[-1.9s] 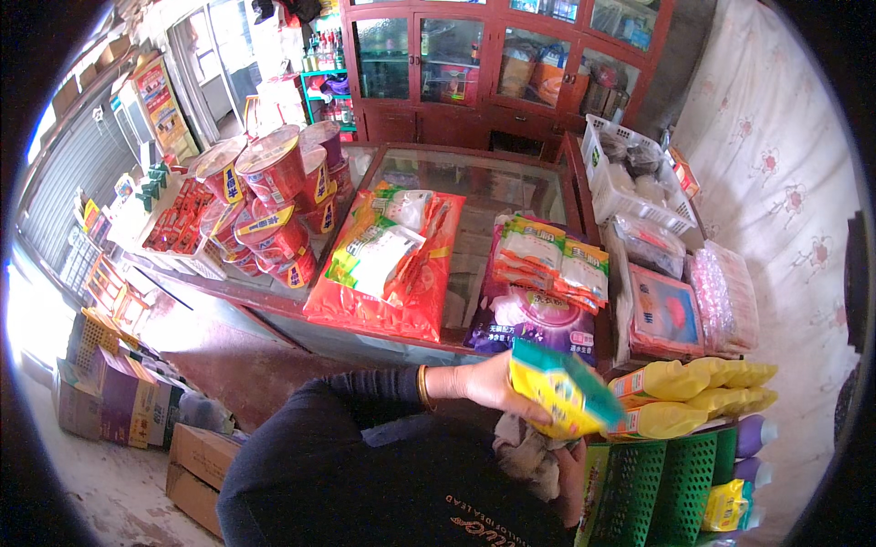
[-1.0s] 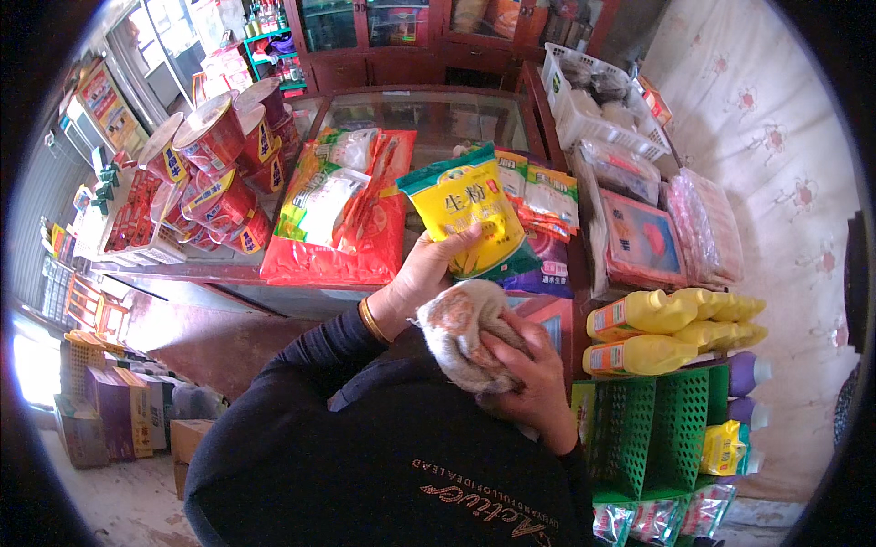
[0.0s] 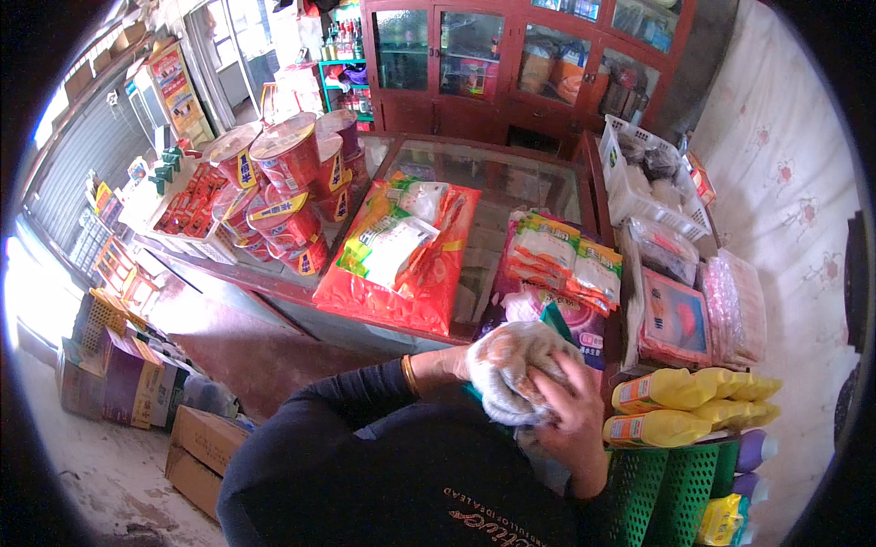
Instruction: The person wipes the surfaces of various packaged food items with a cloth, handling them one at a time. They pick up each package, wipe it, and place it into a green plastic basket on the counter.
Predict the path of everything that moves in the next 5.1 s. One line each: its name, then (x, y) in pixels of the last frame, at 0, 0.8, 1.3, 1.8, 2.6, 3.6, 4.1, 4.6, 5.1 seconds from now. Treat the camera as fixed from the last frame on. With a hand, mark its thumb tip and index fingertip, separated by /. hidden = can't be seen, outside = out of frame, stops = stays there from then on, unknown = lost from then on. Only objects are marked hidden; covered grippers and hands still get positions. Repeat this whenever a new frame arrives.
stained whitish cloth: (517, 372) (474, 389) (548, 416) (586, 399) (567, 405) (571, 468) (584, 482) (578, 480) (556, 476)
yellow and teal starch bag: (554, 325) (528, 356) (512, 329) (537, 374) (506, 412) (751, 432) (724, 449) (718, 440) (734, 471)
left hand: (520, 388)/(547, 370) (494, 337)/(527, 371) (503, 322)/(522, 325) (528, 345)/(556, 362) (510, 371)/(532, 385) (747, 453)/(764, 436) (725, 459)/(736, 453) (729, 426)/(742, 421) (723, 494)/(738, 482)
right hand: (536, 414)/(538, 373) (508, 425)/(494, 386) (570, 445)/(576, 397) (589, 423)/(604, 398) (556, 429)/(563, 403) (571, 478)/(585, 455) (583, 492)/(596, 470) (578, 491)/(589, 466) (562, 481)/(582, 458)

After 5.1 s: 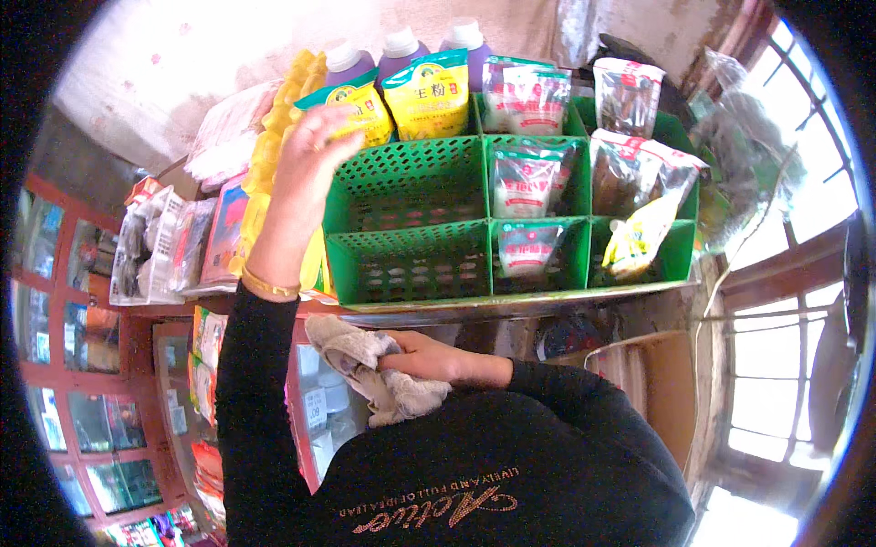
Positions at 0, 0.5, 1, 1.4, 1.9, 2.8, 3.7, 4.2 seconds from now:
stained whitish cloth: (376, 372) (466, 375) (591, 331) (595, 296) (631, 286) (460, 339) (482, 224) (532, 215)
clear MSG packet with green top and red print: (528, 248) (528, 248) (528, 242) (525, 245) (519, 251) (396, 262) (438, 297) (413, 295)
left hand: (360, 137)/(350, 111) (451, 272)/(470, 265) (528, 258)/(509, 234) (530, 281)/(526, 277) (498, 246)/(510, 247) (366, 256)/(401, 236) (417, 276)/(444, 249) (361, 266)/(406, 254)
right hand: (378, 369)/(355, 342) (485, 369)/(463, 344) (625, 339)/(596, 304) (620, 304)/(592, 276) (642, 261)/(623, 228) (516, 364)/(471, 340) (523, 251)/(496, 199) (546, 230)/(540, 179)

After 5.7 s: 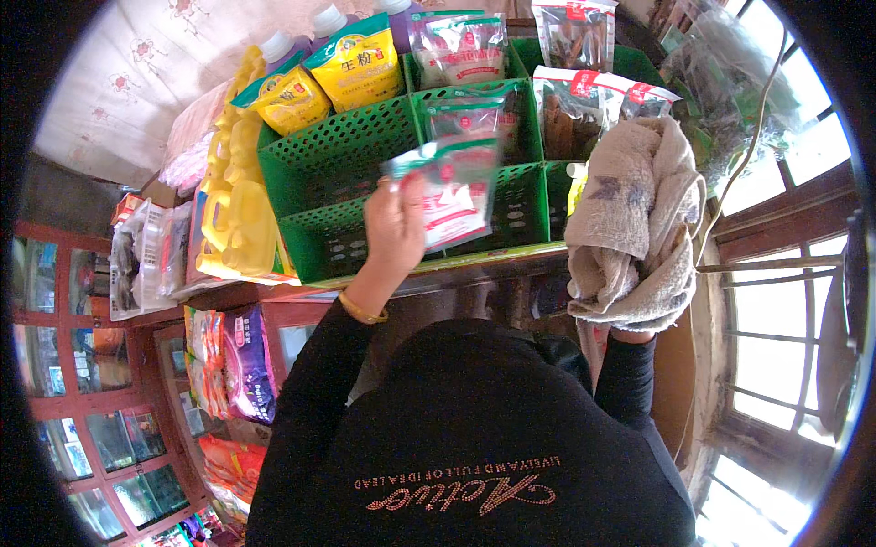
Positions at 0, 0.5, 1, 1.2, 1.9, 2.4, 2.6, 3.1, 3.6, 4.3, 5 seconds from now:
stained whitish cloth: (635, 222) (622, 233) (612, 221) (609, 220) hidden hidden hidden (521, 192) (442, 222) (369, 313) (330, 231)
clear MSG packet with green top and red print: (449, 191) (494, 206) (486, 199) stops
clear MSG packet with green top and red print: (463, 118) (463, 118) (463, 118) (462, 129) (485, 155) (422, 121) (373, 163) (240, 242) (247, 293) (247, 291) (295, 356)
left hand: (414, 180)/(421, 177) (474, 196)/(477, 188) (452, 163)/(456, 151) (441, 145)/(427, 124) (465, 172)/(457, 159) (434, 121)/(431, 119) (408, 131)/(424, 134) (293, 174)/(315, 146) (313, 266)/(332, 223) (276, 251)/(300, 226) (307, 285)/(347, 253)
right hand: (612, 255)/(601, 229) (621, 255)/(613, 232) (621, 241)/(611, 219) (622, 240)/(612, 218) unknown

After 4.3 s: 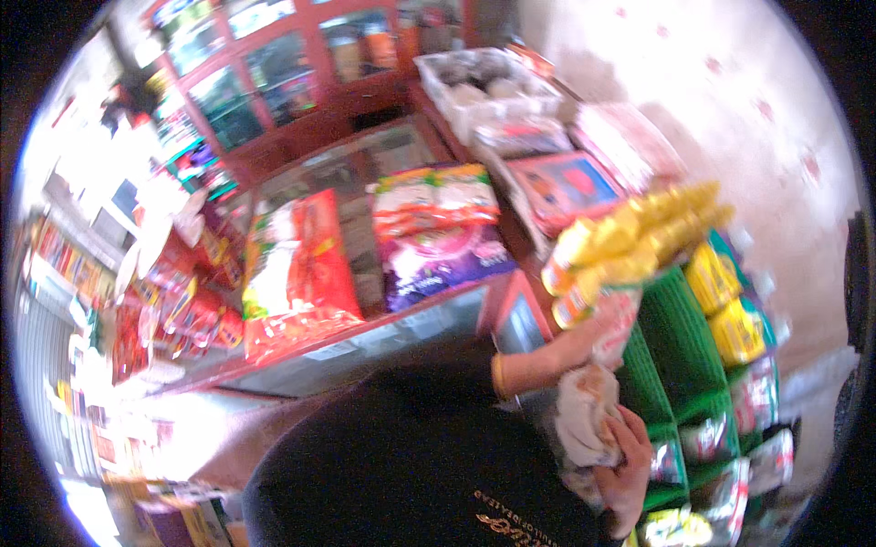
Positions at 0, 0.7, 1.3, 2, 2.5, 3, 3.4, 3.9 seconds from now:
stained whitish cloth: (586, 421) (644, 371) (582, 403) (657, 386) (584, 413) (646, 379) (590, 404) (572, 405)
clear MSG packet with green top and red print: (615, 325) (591, 388) (592, 322) (592, 408) (572, 356) (588, 420) (556, 418) (530, 397)
left hand: (611, 311)/(628, 323) (597, 358)/(622, 382) (595, 313)/(614, 326) (606, 369)/(613, 390) (572, 298)/(591, 321) (608, 369)/(607, 354) (572, 366)/(583, 342) (529, 376)/(546, 367)
right hand: (598, 460)/(611, 423) (639, 404)/(663, 361) (594, 443)/(597, 404) (649, 417)/(661, 395) (578, 424)/(594, 391) (633, 416)/(654, 402) (587, 423)/(593, 386) (582, 415)/(577, 400)

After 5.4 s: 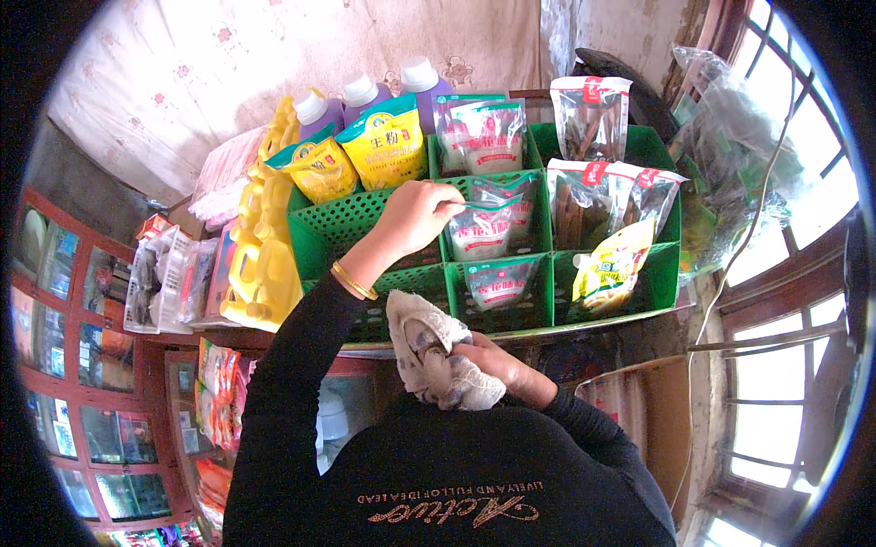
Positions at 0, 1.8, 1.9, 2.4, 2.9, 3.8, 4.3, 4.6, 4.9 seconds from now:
stained whitish cloth: (438, 356) (473, 353) (463, 354) (441, 334) (364, 353) (382, 281) (342, 333) (341, 314) (343, 346)
clear MSG packet with green top and red print: (509, 202) (403, 256) (387, 265) (343, 289) (299, 297) (339, 331) (379, 375) (363, 364) (391, 388)
left hand: (457, 207)/(458, 203) (357, 199)/(354, 206) (336, 227)/(338, 227) (352, 317)/(344, 280) (303, 321)/(309, 296) (318, 344)/(335, 302) (342, 353)/(364, 331) (332, 360)/(354, 332) (346, 362)/(363, 336)
right hand: (448, 349)/(428, 341) (486, 321)/(464, 324) (472, 323)/(450, 325) (453, 310)/(433, 310) (399, 387)/(365, 348) (402, 295)/(381, 256) (381, 343)/(339, 313) (374, 330)/(335, 293) (382, 353)/(341, 325)

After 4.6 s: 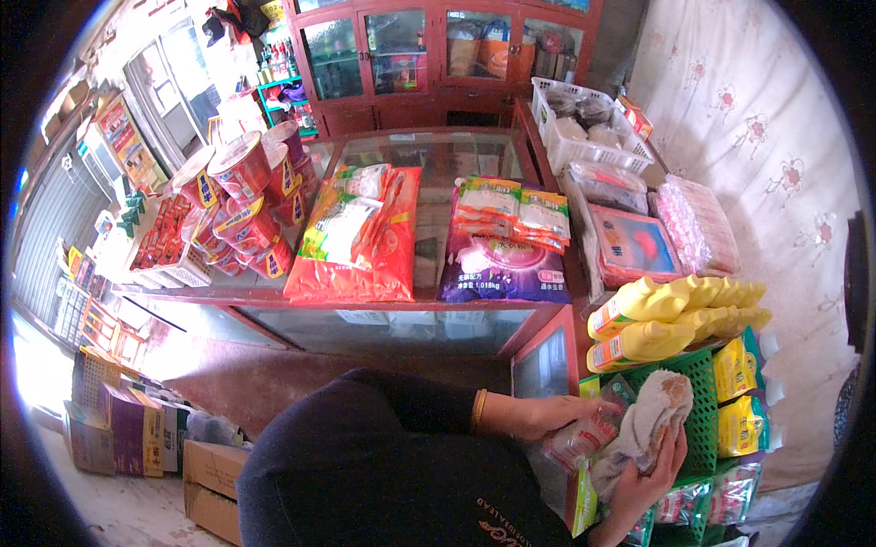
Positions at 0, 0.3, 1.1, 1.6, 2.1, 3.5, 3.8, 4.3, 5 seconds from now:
stained whitish cloth: (649, 424) (616, 419) (611, 445) (554, 446) (614, 481) (586, 488) stops
clear MSG packet with green top and red print: (590, 428) (561, 450) (597, 413) (629, 358) (695, 449) (677, 520) stops
left hand: (603, 406)/(618, 420) (597, 416)/(611, 425) (621, 379)/(622, 397) (622, 326)/(620, 347) (686, 385)/(686, 397) (686, 481)/(692, 479) (692, 480)/(701, 477) (686, 480)/(690, 476) (704, 496)/(706, 494)
right hand: (633, 454)/(667, 421) (611, 457)/(637, 420) (592, 456)/(621, 430) (542, 462)/(568, 430) (582, 500)/(629, 486) (568, 501)/(605, 485) stops

